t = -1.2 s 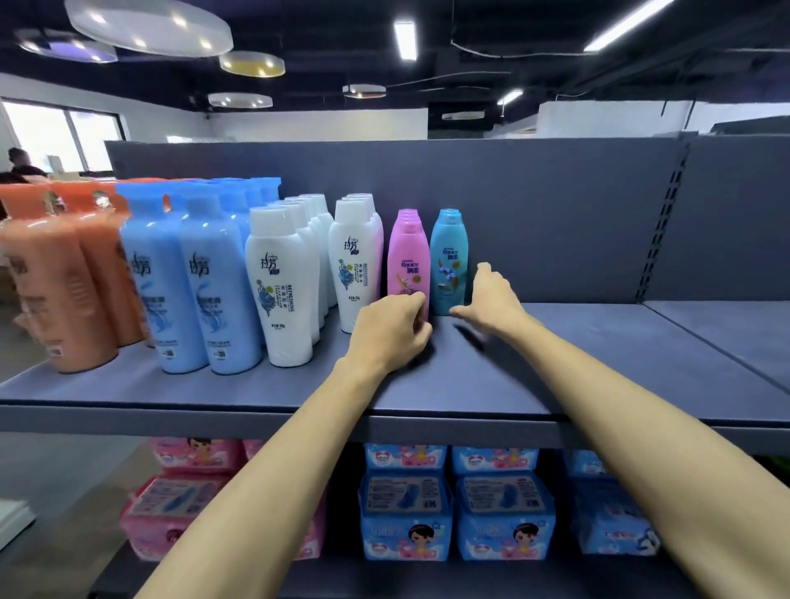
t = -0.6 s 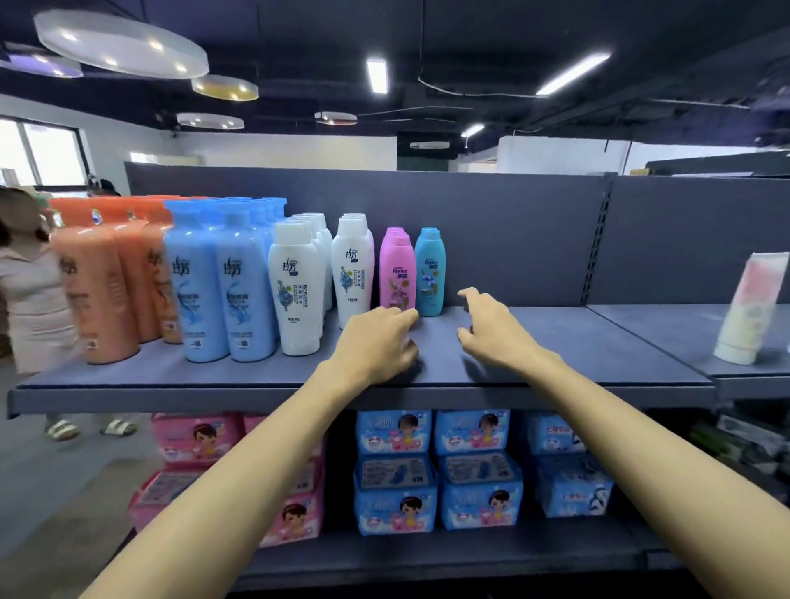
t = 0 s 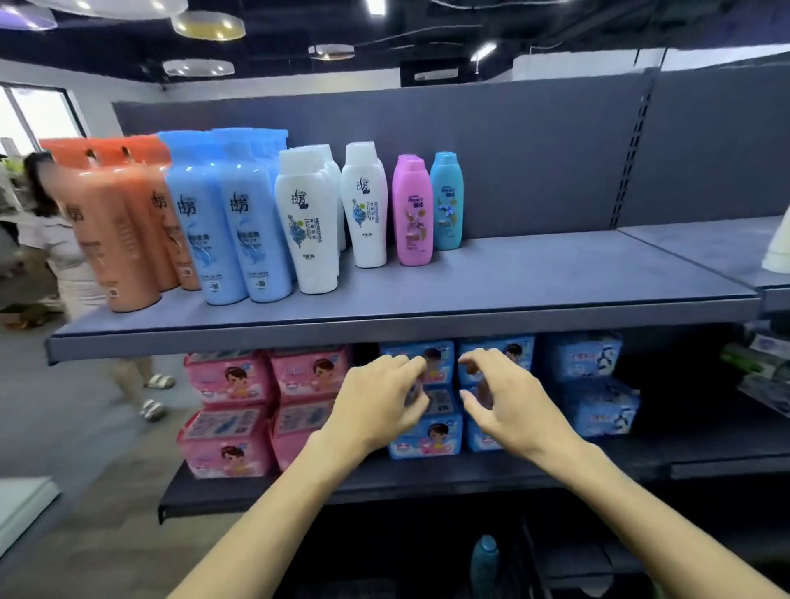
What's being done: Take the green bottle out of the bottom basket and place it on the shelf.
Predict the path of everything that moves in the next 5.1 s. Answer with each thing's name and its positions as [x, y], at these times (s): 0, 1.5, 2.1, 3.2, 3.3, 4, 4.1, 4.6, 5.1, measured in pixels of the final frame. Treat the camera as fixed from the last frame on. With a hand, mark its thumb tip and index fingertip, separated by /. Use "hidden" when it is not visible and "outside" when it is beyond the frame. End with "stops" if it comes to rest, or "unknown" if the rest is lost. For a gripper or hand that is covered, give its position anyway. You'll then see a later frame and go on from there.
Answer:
teal-green shampoo bottle: [484, 568] [475, 567] [461, 559] [443, 439] [442, 422] [479, 232] [489, 207] [481, 208] [474, 212]
left hand: [421, 390]/[415, 380] [451, 572]/[444, 558] [439, 565]/[433, 558] [397, 439]/[389, 428] [399, 417]/[391, 403] [419, 265]/[408, 258] [422, 251]/[412, 246] [433, 239]/[421, 232] [424, 249]/[412, 243]
right hand: [459, 391]/[456, 362] [492, 567]/[479, 538] [474, 565]/[471, 540] [448, 428]/[451, 400] [450, 410]/[452, 380] [479, 205]/[484, 178] [485, 189]/[489, 164] [472, 193]/[475, 174] [465, 264]/[469, 231]

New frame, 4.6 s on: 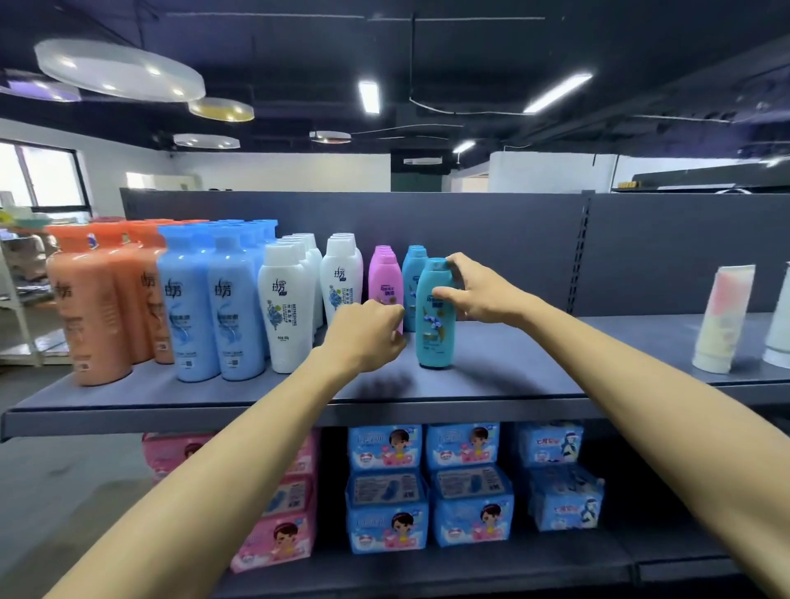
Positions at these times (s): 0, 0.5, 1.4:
teal-green shampoo bottle: [434, 315] [432, 313] [420, 297]
right hand: [435, 291]/[439, 274] [430, 352]/[435, 321] [419, 330]/[429, 311]

